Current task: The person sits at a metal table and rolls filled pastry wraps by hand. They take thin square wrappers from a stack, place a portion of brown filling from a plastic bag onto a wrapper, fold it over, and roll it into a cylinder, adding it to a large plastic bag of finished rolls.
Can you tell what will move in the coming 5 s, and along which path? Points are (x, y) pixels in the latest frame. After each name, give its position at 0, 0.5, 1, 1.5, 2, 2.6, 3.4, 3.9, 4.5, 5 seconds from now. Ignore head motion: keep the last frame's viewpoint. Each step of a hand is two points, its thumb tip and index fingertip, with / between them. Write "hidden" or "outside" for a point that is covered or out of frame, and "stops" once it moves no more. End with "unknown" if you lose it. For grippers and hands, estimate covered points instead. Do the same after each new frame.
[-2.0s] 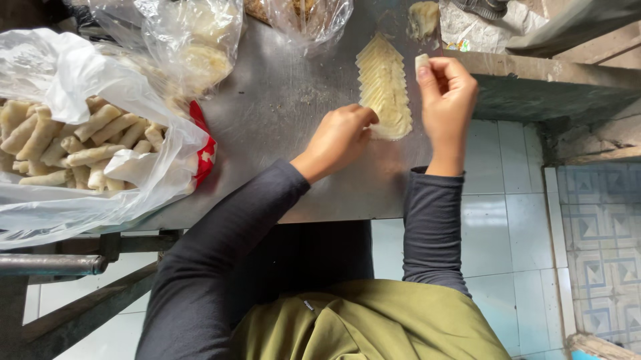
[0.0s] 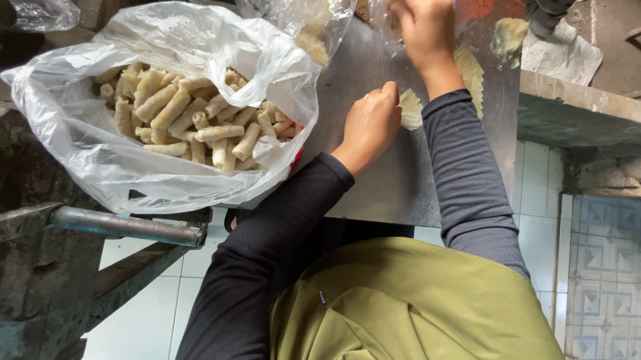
clear plastic spoon: hidden hidden (445, 21) (418, 111) (419, 128) hidden hidden hidden hidden hidden
left hand: (397, 109)/(390, 103) (394, 106)/(391, 98) (387, 104)/(387, 95) (377, 107)/(378, 97) (384, 104)/(378, 98) (382, 109)/(385, 101) (384, 112)/(387, 103) (387, 114)/(389, 104) (387, 125)/(385, 118) (390, 108)/(389, 104)

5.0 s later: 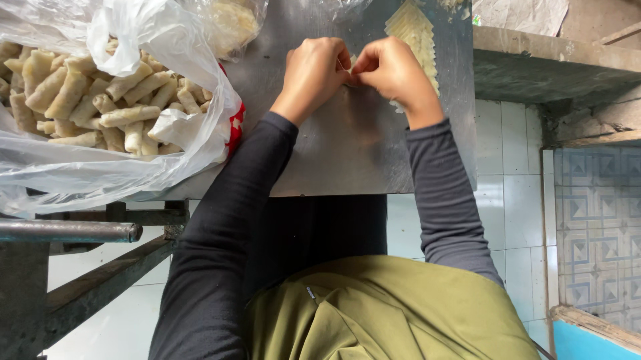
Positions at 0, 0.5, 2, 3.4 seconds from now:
pastry wrapper roll: (352, 72) (353, 69) (354, 57) (112, 91)
left hand: (345, 70)/(343, 66) (341, 72)/(339, 75) (339, 41)/(335, 19) (382, 127)/(374, 113)
right hand: (359, 76)/(360, 70) (357, 78)/(358, 75) (361, 45)/(370, 44) (422, 97)/(415, 93)

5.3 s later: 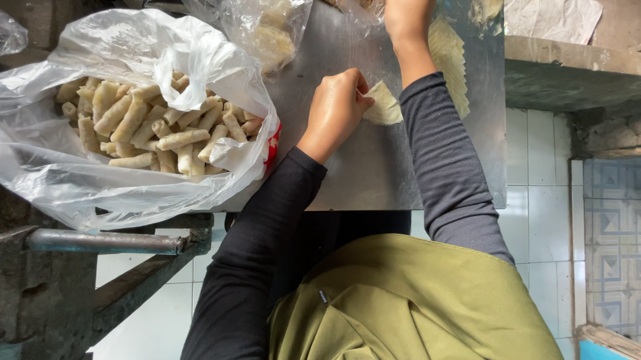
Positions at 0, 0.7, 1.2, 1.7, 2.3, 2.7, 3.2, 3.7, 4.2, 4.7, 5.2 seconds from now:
clear plastic spoon: hidden hidden (406, 54) (405, 113) (424, 98) hidden hidden hidden hidden hidden hidden
left hand: (371, 100)/(360, 90) (363, 96)/(359, 88) (356, 102)/(357, 91) (358, 102)/(359, 91) (363, 94)/(364, 88) (360, 98)/(366, 86) (376, 110)/(372, 94) (370, 104)/(369, 93) (367, 115)/(366, 108) (373, 115)/(370, 108) (370, 106)/(368, 99)

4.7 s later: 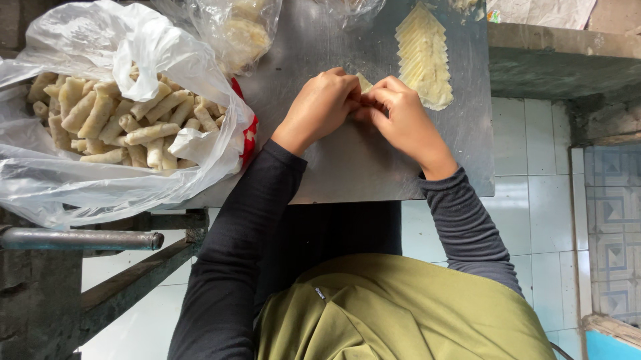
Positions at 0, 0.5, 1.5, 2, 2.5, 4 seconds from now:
pastry wrapper roll: (362, 92) (359, 96) (360, 94) (360, 91) (360, 66) (120, 85)
left hand: (354, 105)/(351, 98) (351, 96)/(348, 89) (353, 99)/(350, 94) (359, 95)/(353, 87) (354, 54)/(344, 43) (367, 112)/(381, 94)
right hand: (368, 111)/(364, 102) (367, 95)/(370, 89) (363, 102)/(371, 93) (366, 93)/(371, 87) (364, 52)/(373, 54) (422, 107)/(428, 95)

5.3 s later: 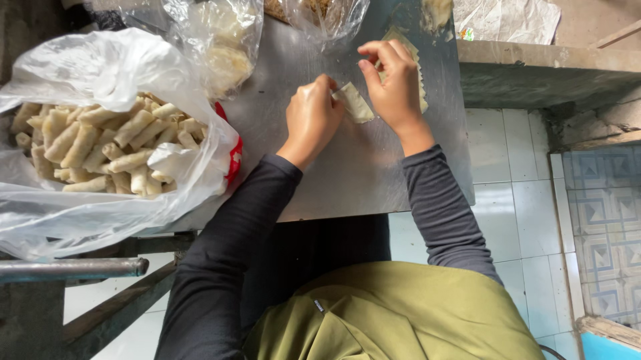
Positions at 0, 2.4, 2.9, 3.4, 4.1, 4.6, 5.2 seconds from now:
clear plastic spoon: hidden hidden outside (372, 100) (367, 119) (340, 11) hidden
left hand: (336, 99)/(332, 87) (336, 97)/(335, 84) (333, 98)/(331, 84) (328, 102)/(327, 87) (323, 99)/(324, 88) (333, 104)/(331, 88) (333, 105)/(332, 92)

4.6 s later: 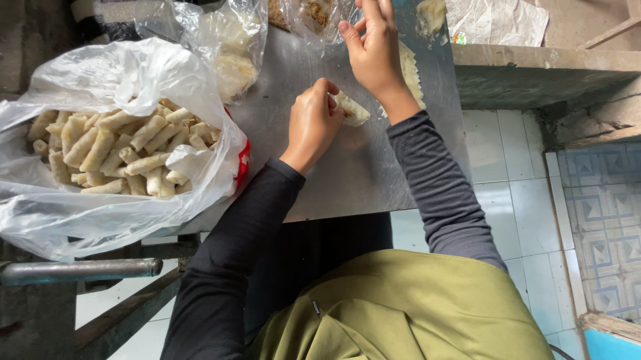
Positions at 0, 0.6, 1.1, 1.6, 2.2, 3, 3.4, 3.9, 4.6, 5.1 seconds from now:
pastry wrapper roll: (351, 110) (349, 109) (344, 109) (343, 109) (343, 106) (345, 105) (343, 107) (342, 99) (340, 90) (347, 88)
left hand: (334, 107)/(333, 92) (334, 108)/(333, 95) (336, 108)/(332, 101) (336, 102)/(333, 99) (339, 105)/(333, 105) (336, 105)/(335, 105) (340, 114)/(334, 109) (335, 97)/(334, 95) (335, 77)/(325, 70) (345, 95)/(333, 88)
right hand: (348, 19)/outside (365, 117)/(372, 114) (349, 117)/(349, 104) (345, 119)/(344, 112) (348, 119)/(343, 107) (353, 107)/(351, 102) (348, 106)/(353, 100) (347, 96)/(350, 91) (344, 79)/(352, 74) (413, 72)/(417, 66)

